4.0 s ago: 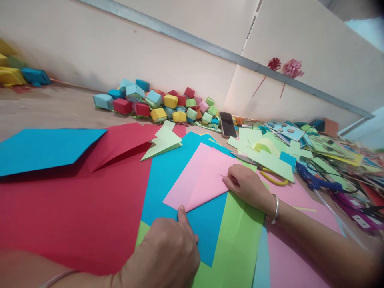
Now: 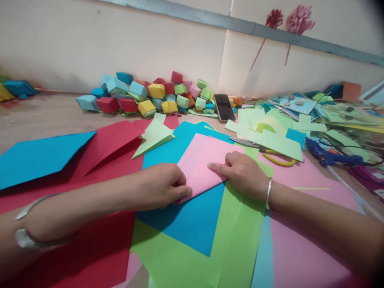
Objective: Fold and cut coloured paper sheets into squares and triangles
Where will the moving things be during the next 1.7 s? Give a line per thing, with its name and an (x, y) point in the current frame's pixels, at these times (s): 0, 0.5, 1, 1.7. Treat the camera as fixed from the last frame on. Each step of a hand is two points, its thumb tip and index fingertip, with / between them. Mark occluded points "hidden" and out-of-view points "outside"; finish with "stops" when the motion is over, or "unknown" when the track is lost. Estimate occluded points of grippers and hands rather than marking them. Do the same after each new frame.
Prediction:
left hand: (191, 193)/(175, 203) (188, 194)/(173, 202) (185, 223)/(196, 206) (181, 216)/(183, 218)

